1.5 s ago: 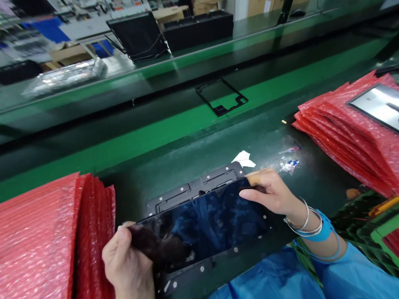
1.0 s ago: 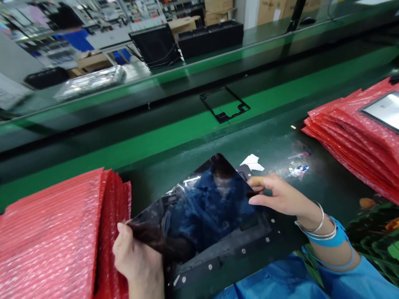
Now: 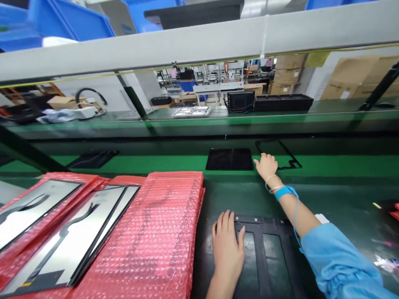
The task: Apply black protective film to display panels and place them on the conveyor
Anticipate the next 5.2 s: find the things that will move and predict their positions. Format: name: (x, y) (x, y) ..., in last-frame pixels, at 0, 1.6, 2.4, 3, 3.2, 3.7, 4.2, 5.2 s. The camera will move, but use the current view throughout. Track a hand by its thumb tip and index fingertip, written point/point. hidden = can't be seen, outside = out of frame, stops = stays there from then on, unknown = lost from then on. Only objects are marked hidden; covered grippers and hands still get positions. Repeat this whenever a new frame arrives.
black display panel: hidden (164, 205) (194, 221) (226, 237) (248, 245) (298, 243) (307, 267) (311, 263)
thin black plastic frame: (279, 154) (283, 258) (278, 262) outside outside outside hidden hidden
left hand: (238, 227)/(233, 214) outside unknown
right hand: (256, 162)/(259, 160) outside/(320, 293) outside/(314, 290) outside outside (343, 277)/(347, 266) (332, 289)/(337, 268) (333, 280)/(334, 256)

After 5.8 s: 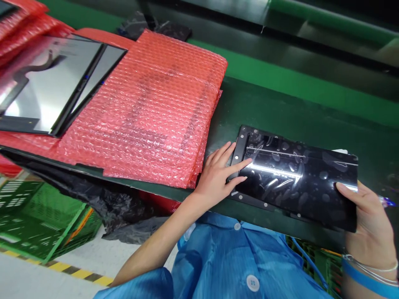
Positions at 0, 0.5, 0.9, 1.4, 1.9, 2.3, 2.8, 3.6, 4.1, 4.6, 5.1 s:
black display panel: (298, 181) (295, 178) (277, 172) (266, 172) (266, 168) (260, 168) (260, 168) (274, 168) (279, 172) (250, 163) (250, 172)
left hand: (243, 177)/(249, 161) (246, 180)/(249, 163) (241, 170)/(246, 159) (256, 172)/(257, 143) (285, 179)/(281, 150) (309, 179)/(313, 156) (306, 152)/(301, 134) (329, 147)/(336, 130) (294, 123)/(241, 132) (239, 121)/(212, 133) (225, 135)/(217, 135)
right hand: (333, 193)/(338, 180) (332, 188)/(332, 174) (336, 174)/(340, 195) (306, 206)/(336, 209) (312, 190)/(334, 199) (311, 183)/(325, 165) (319, 178)/(326, 164) (376, 183)/(361, 172) outside/(398, 206) outside/(388, 155) (348, 143)/(347, 150)

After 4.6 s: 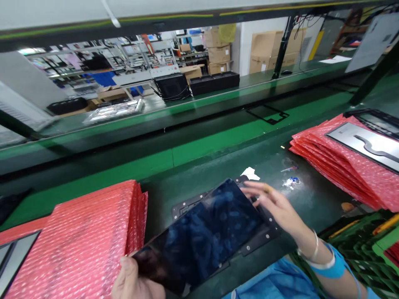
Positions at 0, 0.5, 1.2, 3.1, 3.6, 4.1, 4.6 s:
black display panel: (198, 238) (209, 241) (215, 250) (194, 152) stops
black display panel: hidden hidden hidden (81, 273) (81, 273) (81, 273) (94, 257)
thin black plastic frame: (266, 113) (266, 113) (266, 113) hidden hidden (235, 226) (226, 242)
red bubble wrap bag: (78, 245) (78, 245) (78, 245) hidden hidden outside outside
left hand: (132, 255)/(137, 258) (147, 252)/(152, 246) (149, 266)/(156, 260) unknown
right hand: (257, 190)/(245, 183) (245, 171)/(249, 174) (219, 195)/(233, 201) unknown

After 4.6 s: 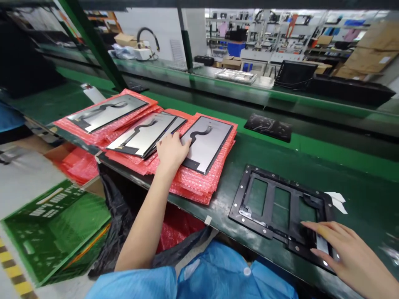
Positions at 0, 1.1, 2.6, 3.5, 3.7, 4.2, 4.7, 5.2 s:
black display panel: (204, 143) (216, 151) (299, 214) (297, 213) (296, 213) (296, 211) (294, 207) (292, 203)
thin black plastic frame: (284, 212) (291, 203) (291, 203) hidden hidden hidden hidden hidden
left hand: (187, 140)/(177, 136) (195, 154)/(179, 140) (252, 192)/(249, 168) (253, 201)/(255, 175) (253, 201)/(256, 177) (252, 199)/(257, 183) unknown
right hand: (322, 246)/(305, 226) (319, 234)/(312, 221) (324, 217)/(332, 211) (319, 213)/(329, 208) stops

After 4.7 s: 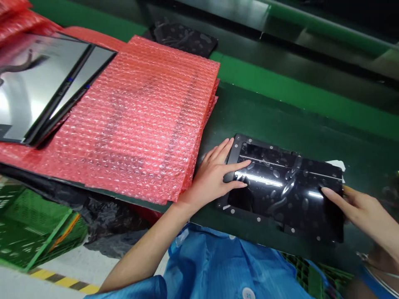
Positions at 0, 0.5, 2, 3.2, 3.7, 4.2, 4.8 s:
black display panel: (307, 193) (323, 190) (300, 189) outside outside outside (296, 29)

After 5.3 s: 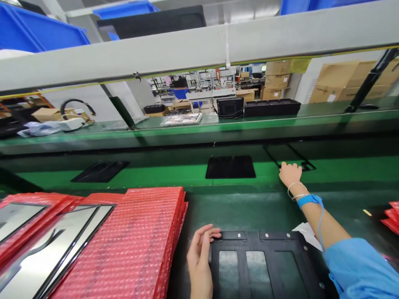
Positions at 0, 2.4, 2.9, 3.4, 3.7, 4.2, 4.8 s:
black display panel: hidden hidden outside (300, 256) (293, 270) (292, 296) outside
thin black plastic frame: (289, 157) outside outside outside outside hidden hidden
right hand: (282, 170)/(282, 168) (324, 269)/(318, 261) outside outside (331, 290)/(336, 268) outside/(321, 267) outside/(318, 270)

